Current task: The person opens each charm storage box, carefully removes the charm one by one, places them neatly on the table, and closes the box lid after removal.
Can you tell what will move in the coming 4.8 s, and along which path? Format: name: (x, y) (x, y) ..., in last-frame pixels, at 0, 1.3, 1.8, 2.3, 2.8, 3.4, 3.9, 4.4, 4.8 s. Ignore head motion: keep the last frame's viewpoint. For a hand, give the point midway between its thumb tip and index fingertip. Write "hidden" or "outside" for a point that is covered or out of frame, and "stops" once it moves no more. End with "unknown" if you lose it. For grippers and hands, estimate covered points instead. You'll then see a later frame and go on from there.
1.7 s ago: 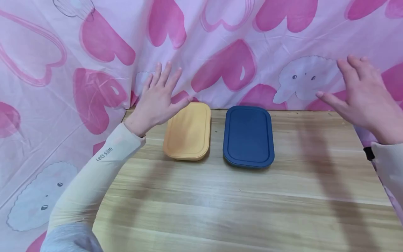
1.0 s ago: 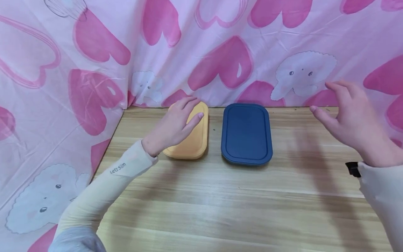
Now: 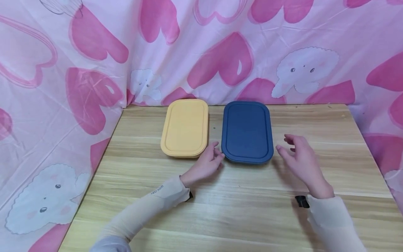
right hand: (284, 141) (272, 151) stops

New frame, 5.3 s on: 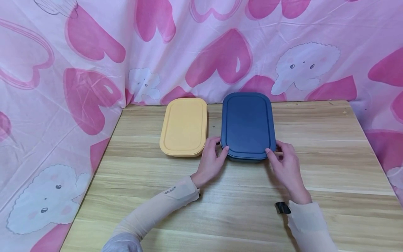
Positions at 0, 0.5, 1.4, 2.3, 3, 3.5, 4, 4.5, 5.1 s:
dark blue box lid: (248, 125) (251, 123) (256, 123) (263, 124) (289, 118) (305, 119) (314, 120) (316, 123) (314, 128)
left hand: (226, 143) (228, 143) (231, 145) (231, 153) (231, 157) stops
right hand: (273, 145) (277, 144) (278, 146) (292, 144) (319, 145) (336, 146) (345, 149) (341, 150) (336, 151)

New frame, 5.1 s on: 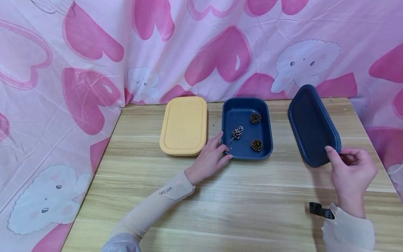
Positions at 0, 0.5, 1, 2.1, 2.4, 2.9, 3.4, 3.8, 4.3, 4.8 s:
dark blue box lid: (314, 126) (313, 126) (308, 123) (304, 130) (303, 132) (305, 134) stops
right hand: (336, 149) (331, 149) (321, 152) (303, 162) (301, 165) (299, 167) (297, 168) stops

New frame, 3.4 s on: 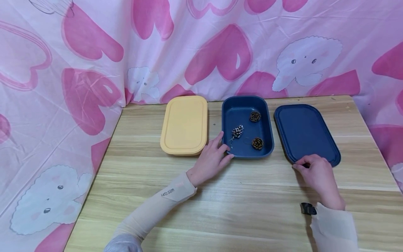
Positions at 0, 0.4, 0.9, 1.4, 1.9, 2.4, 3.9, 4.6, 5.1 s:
right hand: (299, 168) (299, 168) (298, 169) (298, 169) (298, 169) (298, 167) (273, 144) stops

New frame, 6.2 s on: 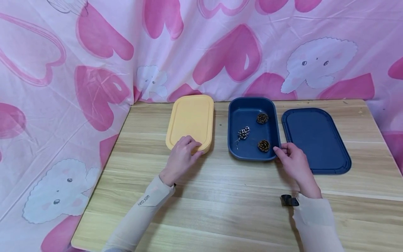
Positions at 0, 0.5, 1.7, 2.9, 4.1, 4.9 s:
yellow box lid: (190, 122) (190, 121) (184, 114) (164, 109) (149, 117) (144, 127)
left hand: (202, 150) (202, 150) (187, 139) (151, 133) (129, 141) (124, 147)

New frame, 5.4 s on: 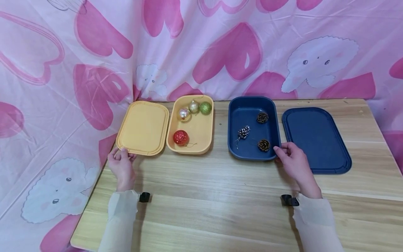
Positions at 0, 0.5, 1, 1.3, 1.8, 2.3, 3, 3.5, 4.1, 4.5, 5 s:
left hand: (120, 148) (126, 149) (130, 149) (132, 150) (134, 152) (135, 155) (135, 155) (137, 155) (137, 155) (137, 154) (150, 139)

